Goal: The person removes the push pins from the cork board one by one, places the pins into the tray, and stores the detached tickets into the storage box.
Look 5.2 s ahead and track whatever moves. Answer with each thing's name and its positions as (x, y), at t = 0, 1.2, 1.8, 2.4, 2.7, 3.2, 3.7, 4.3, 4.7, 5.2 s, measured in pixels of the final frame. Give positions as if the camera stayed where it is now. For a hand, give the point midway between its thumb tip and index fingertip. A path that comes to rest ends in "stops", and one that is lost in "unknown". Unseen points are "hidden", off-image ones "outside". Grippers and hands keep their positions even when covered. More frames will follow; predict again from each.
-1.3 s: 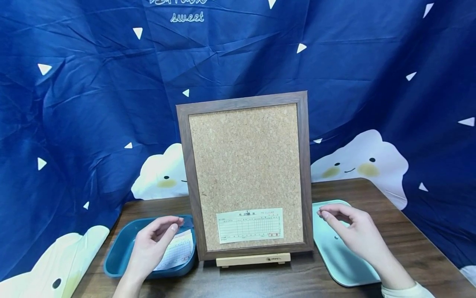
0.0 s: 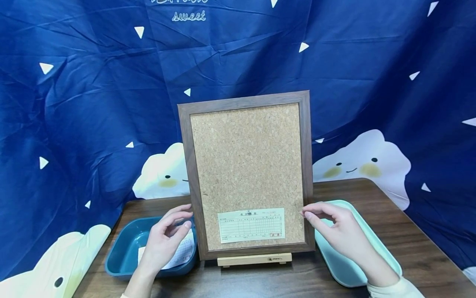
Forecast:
left hand: (198, 217) (210, 219) (218, 217) (223, 218) (225, 219) (227, 220) (228, 224) stops
right hand: (310, 212) (288, 212) (282, 212) (278, 213) (276, 213) (272, 215) (266, 217) (259, 217) (258, 215) (255, 215)

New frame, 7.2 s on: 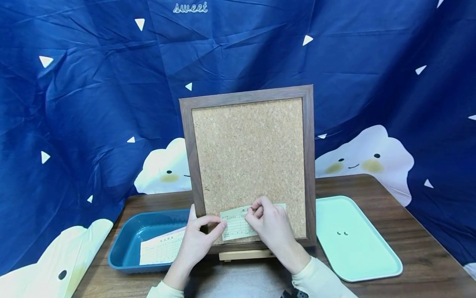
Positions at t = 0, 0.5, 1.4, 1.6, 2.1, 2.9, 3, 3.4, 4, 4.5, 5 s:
pale green paper ticket: (253, 222) (253, 222) (253, 221) (254, 222) (253, 221) (252, 220) (252, 221) (251, 220) (244, 218) (240, 217) (237, 216)
small metal push pin: (250, 209) (250, 208) (252, 209) (252, 209) (253, 210) (256, 211) stops
left hand: (232, 223) (231, 222) (232, 222) (232, 222) (232, 223) (231, 222) (231, 223) (229, 221) (222, 221) (218, 220) (215, 221)
right hand: (257, 210) (258, 211) (258, 212) (259, 212) (260, 213) (262, 214) (262, 215) (262, 214) (264, 215) stops

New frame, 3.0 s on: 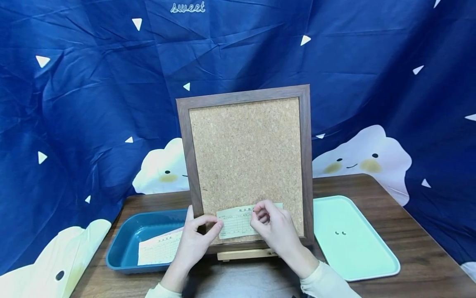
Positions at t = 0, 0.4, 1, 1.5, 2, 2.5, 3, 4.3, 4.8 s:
pale green paper ticket: (250, 220) (249, 220) (242, 217) (237, 216) (234, 216) (231, 216) (228, 218) (218, 223) (213, 222)
small metal push pin: (254, 211) (254, 211) (254, 211) (255, 211) (257, 212) (257, 214) (260, 214) (268, 215) (273, 214)
left hand: (229, 222) (226, 221) (220, 221) (216, 220) (213, 220) (210, 221) (207, 222) (195, 224) (190, 223)
right hand: (260, 214) (260, 214) (261, 215) (262, 215) (264, 216) (265, 216) (267, 215) (276, 215) (280, 214)

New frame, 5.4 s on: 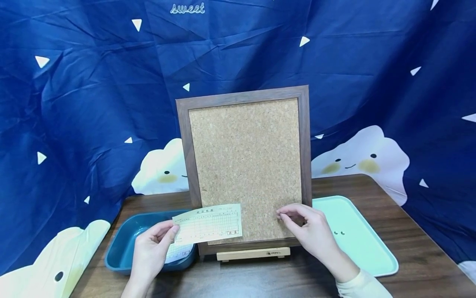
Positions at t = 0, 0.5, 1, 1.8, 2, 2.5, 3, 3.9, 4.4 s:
pale green paper ticket: (208, 223) (200, 223) (192, 223) (184, 228) (183, 227) (176, 229) (172, 230) (163, 233) (158, 234)
small metal push pin: (278, 214) (285, 215) (291, 215) (300, 214) (303, 213) (309, 214) (316, 214) (325, 216) (329, 217)
left hand: (184, 224) (176, 224) (168, 224) (159, 228) (157, 228) (151, 229) (145, 231) (136, 236) (131, 237)
right hand: (285, 214) (292, 214) (299, 214) (309, 213) (311, 213) (317, 213) (324, 214) (334, 216) (338, 216)

